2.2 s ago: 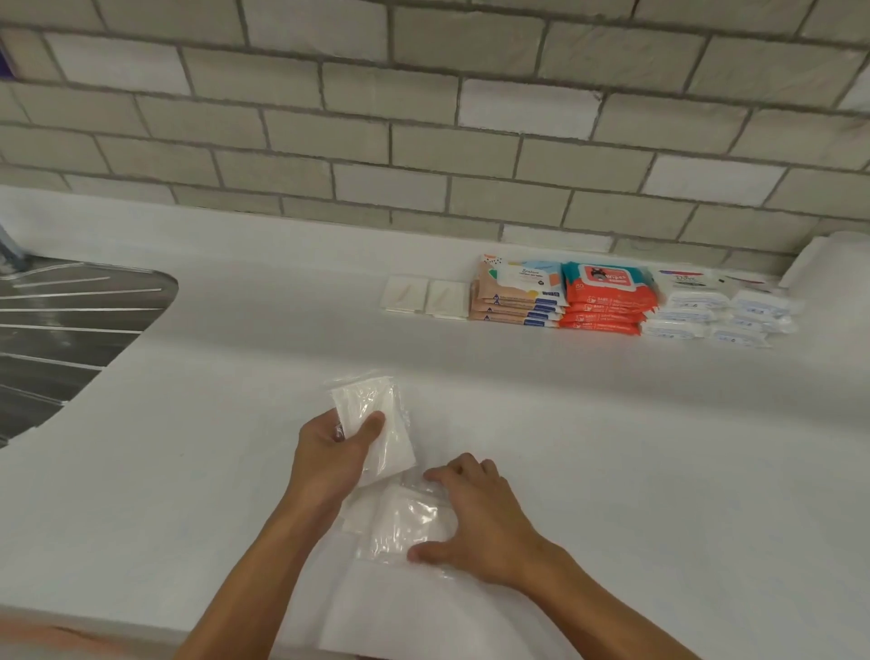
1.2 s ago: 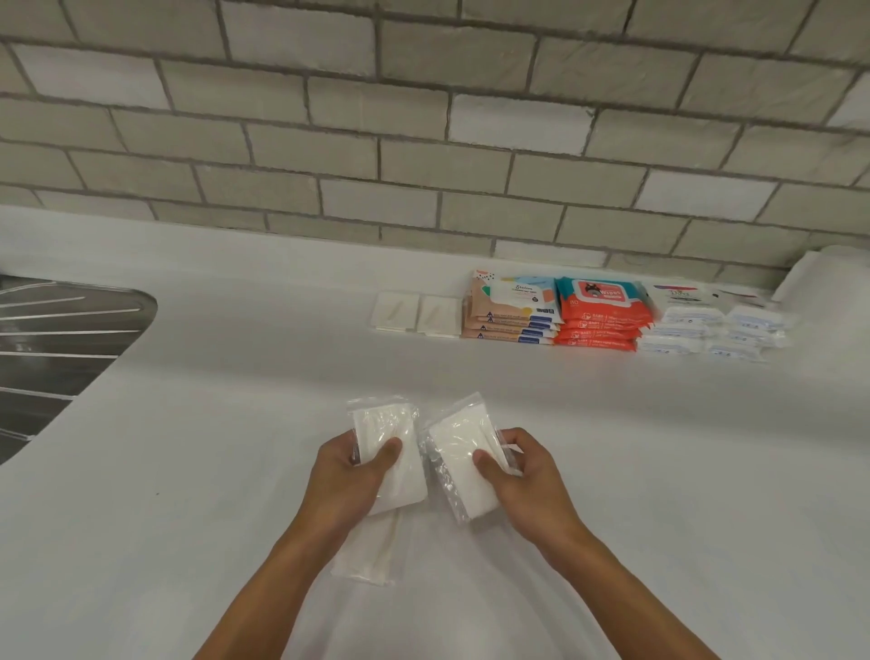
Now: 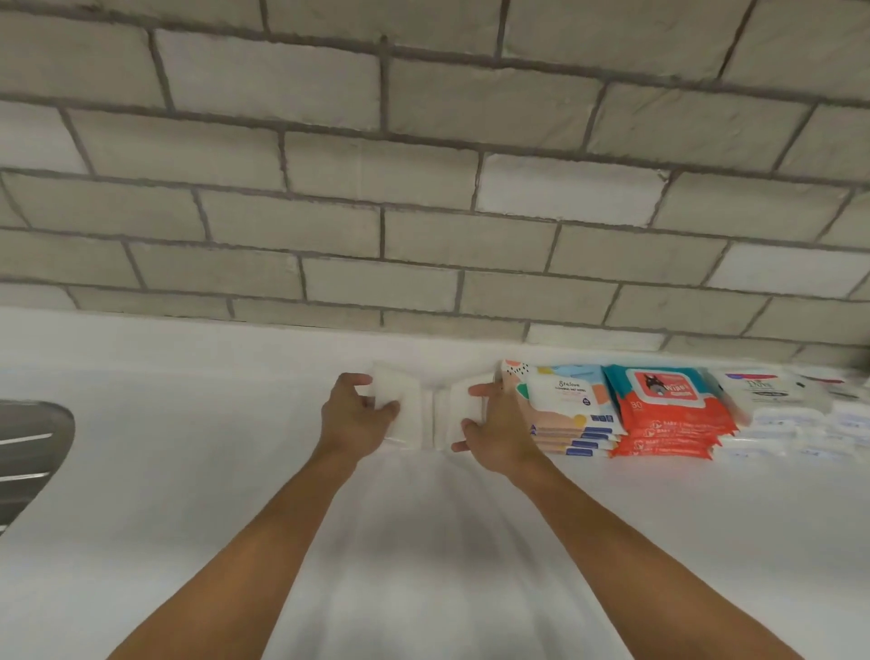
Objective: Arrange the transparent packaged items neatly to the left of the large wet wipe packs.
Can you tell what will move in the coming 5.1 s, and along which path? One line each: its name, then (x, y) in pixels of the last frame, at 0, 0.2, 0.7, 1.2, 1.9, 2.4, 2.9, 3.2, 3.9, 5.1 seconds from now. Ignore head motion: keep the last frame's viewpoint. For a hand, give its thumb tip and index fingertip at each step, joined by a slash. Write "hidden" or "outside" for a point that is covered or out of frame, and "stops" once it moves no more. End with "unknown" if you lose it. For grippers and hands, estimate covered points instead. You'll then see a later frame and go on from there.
clear-wrapped tissue packet: outside outside outside outside outside outside outside outside outside (395, 412)
clear-wrapped tissue packet: hidden hidden hidden hidden hidden outside outside outside outside (469, 422)
left hand: (398, 401)/(371, 380) (400, 398)/(371, 378) (429, 428)/(376, 389) (413, 443)/(379, 398) (417, 490)/(388, 430) outside/(364, 623) outside outside outside (385, 424)/(363, 400)
right hand: (467, 423)/(468, 391) (463, 422)/(467, 391) (466, 468)/(454, 425) (474, 459)/(456, 416) (476, 490)/(465, 467) outside outside outside outside (479, 439)/(480, 442)

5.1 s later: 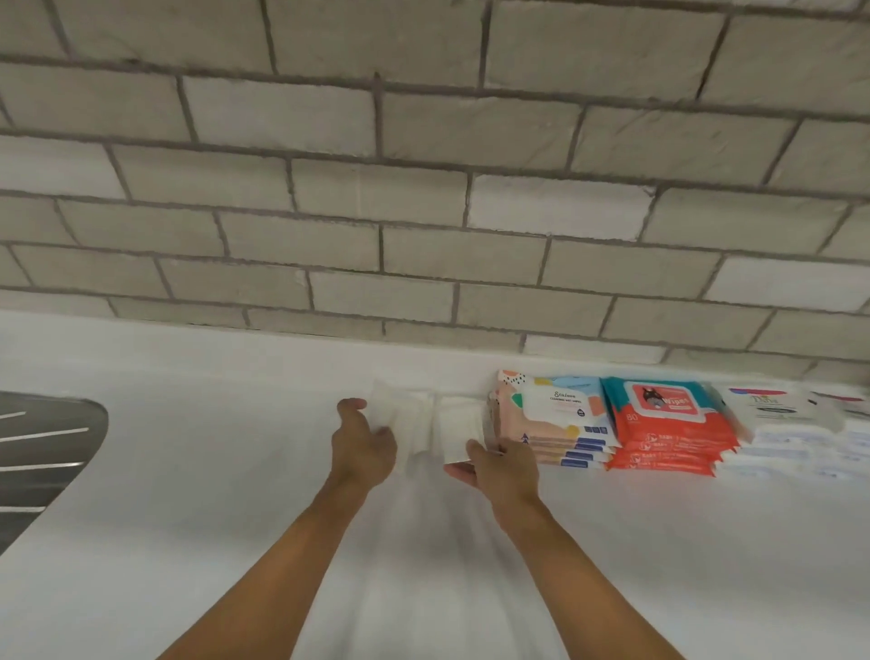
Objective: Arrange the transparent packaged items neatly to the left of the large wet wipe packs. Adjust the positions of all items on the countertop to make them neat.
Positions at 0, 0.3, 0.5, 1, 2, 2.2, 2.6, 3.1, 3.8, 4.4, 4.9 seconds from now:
clear-wrapped tissue packet: (400, 419) (404, 417) (405, 422) (405, 420) (393, 421) (378, 417) (336, 413) (258, 408) (203, 402) (190, 401) (190, 401)
clear-wrapped tissue packet: (459, 429) (461, 420) (458, 425) (459, 420) (443, 414) (426, 411) (379, 407) (300, 402) (246, 397) (241, 406) (241, 406)
left hand: (380, 428)/(361, 405) (395, 415)/(372, 396) (406, 420)/(377, 398) (412, 421)/(381, 404) (399, 422)/(382, 408) (380, 421)/(363, 407) (334, 417)/(322, 403) (253, 408)/(245, 395) (195, 406)/(189, 389) (183, 397)/(163, 371) (285, 405)/(288, 379)
right hand: (470, 446)/(470, 449) (468, 436)/(469, 439) (461, 453)/(480, 428) (466, 459)/(455, 436) (429, 439)/(433, 420) (417, 433)/(417, 411) (367, 428)/(370, 407) (285, 420)/(290, 401) (220, 410)/(239, 395) (222, 414)/(245, 387) (343, 425)/(350, 410)

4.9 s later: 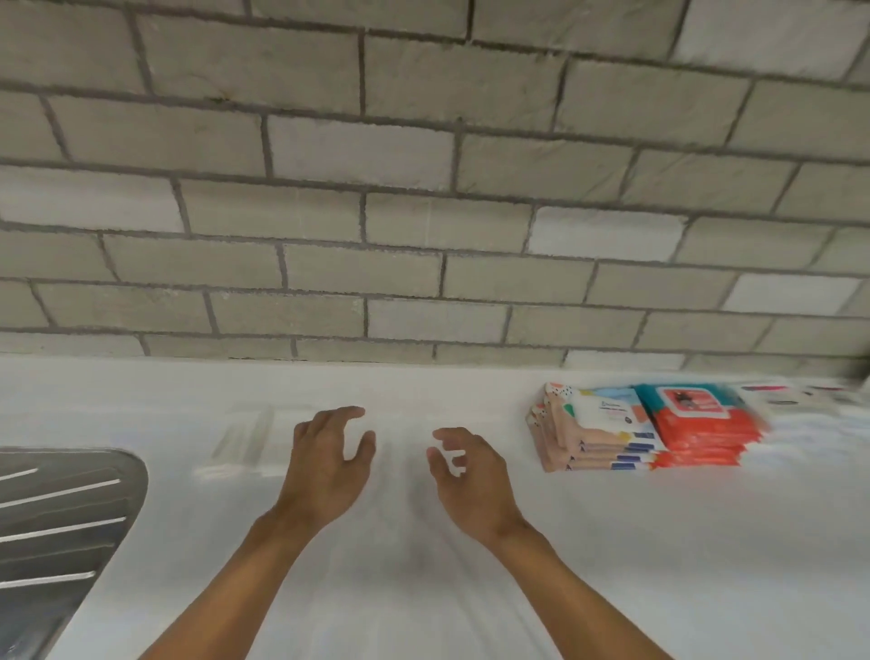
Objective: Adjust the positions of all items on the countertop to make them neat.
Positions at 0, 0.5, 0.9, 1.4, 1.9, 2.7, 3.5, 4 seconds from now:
stack of pastel wet wipe packs: (595, 425) (595, 425) (597, 423) (582, 423) (550, 424) (516, 423) (435, 422) (405, 421)
left hand: (368, 433)/(362, 407) (549, 454)/(530, 428) (604, 422)/(554, 400) (583, 411)/(539, 417) (561, 406)/(518, 419) (505, 413)/(478, 400) (410, 409)/(407, 397) (383, 408)/(377, 397)
right hand: (430, 448)/(431, 433) (609, 465)/(613, 448) (648, 425)/(634, 439) (628, 433)/(622, 444) (589, 435)/(583, 447) (547, 406)/(556, 396) (457, 407)/(462, 408) (426, 407)/(436, 409)

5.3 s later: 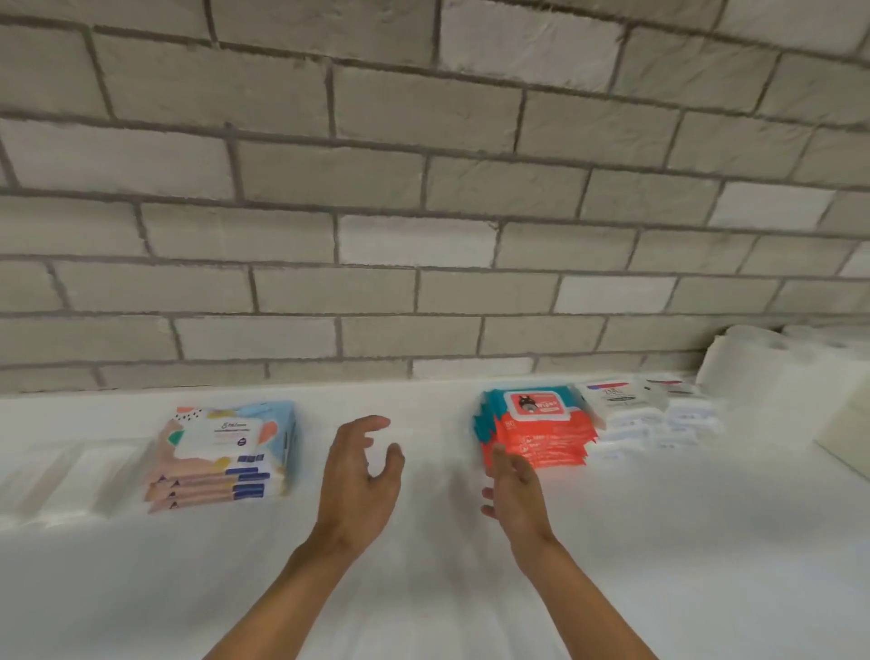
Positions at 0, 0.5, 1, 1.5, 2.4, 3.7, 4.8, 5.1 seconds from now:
stack of red and teal wet wipe packs: (536, 425) (536, 426) (522, 426) (482, 431) (399, 435) (382, 436) (370, 438) (370, 438)
left hand: (394, 447)/(390, 420) (542, 411)/(504, 403) (541, 406)/(503, 398) (496, 410)/(468, 396) (371, 419)/(354, 409) (361, 433)/(345, 414) (463, 415)/(449, 390) (559, 420)/(539, 404)
right hand: (492, 441)/(489, 446) (596, 411)/(572, 429) (565, 411)/(555, 424) (516, 411)/(514, 430) (423, 417)/(424, 435) (412, 421)/(421, 420) (524, 425)/(519, 436) (618, 425)/(600, 438)

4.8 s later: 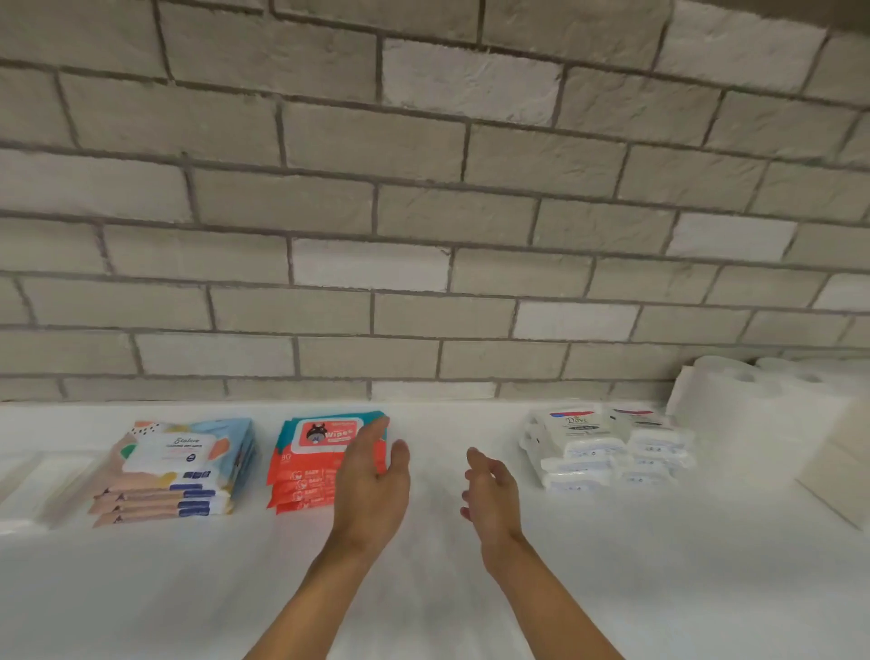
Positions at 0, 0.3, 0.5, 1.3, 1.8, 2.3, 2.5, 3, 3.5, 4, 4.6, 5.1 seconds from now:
stack of white Dove wipe packs: (572, 445) (572, 445) (572, 445) (573, 436) (536, 441) (476, 442) (459, 443) (456, 442) (468, 448) stops
stack of white Dove wipe packs: (648, 442) (648, 442) (648, 442) (648, 442) (648, 442) (648, 442) (648, 442) (648, 442) (648, 442) (648, 442) (649, 437) (621, 438)
left hand: (400, 438)/(390, 412) (502, 447)/(487, 430) (548, 436)/(518, 426) (582, 421)/(565, 426) (537, 424)/(527, 426) (469, 425)/(462, 427) (452, 426)/(445, 426) (442, 420)/(408, 413) (476, 425)/(456, 391) (630, 470)/(609, 428) (641, 417)/(594, 420) (617, 423)/(600, 438)
right hand: (468, 450)/(464, 462) (565, 454)/(551, 467) (605, 447)/(589, 473) (593, 434)/(575, 449) (553, 439)/(537, 457) (491, 439)/(479, 466) (475, 440)/(464, 468) (481, 434)/(473, 473) (541, 470)/(551, 467) (677, 498)/(684, 482) (687, 435)/(675, 460) (640, 432)/(625, 453)

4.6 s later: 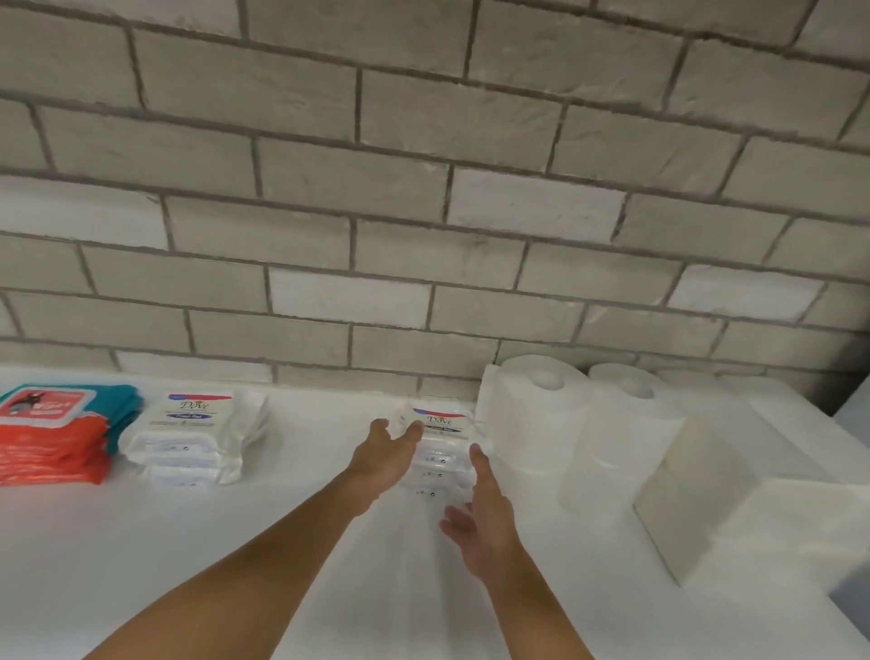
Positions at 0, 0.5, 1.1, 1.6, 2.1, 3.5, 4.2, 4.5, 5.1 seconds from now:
stack of white Dove wipe packs: (442, 445) (418, 444) (348, 439) (346, 443) (346, 441) (302, 439) (293, 438) stops
left hand: (417, 419)/(386, 418) (398, 424)/(391, 440) (324, 408)/(313, 432) (220, 378)/(221, 376) (197, 414)/(163, 423) (183, 403)/(155, 421) (388, 460)/(387, 438) (515, 447)/(476, 410) (541, 445)/(504, 398)
right hand: (464, 447)/(448, 475) (427, 437)/(417, 460) (354, 431)/(356, 471) (358, 413)/(381, 441) (345, 423)/(360, 437) (322, 418)/(357, 431) (472, 516)/(473, 511) (553, 470)/(570, 459) (528, 450)/(548, 425)

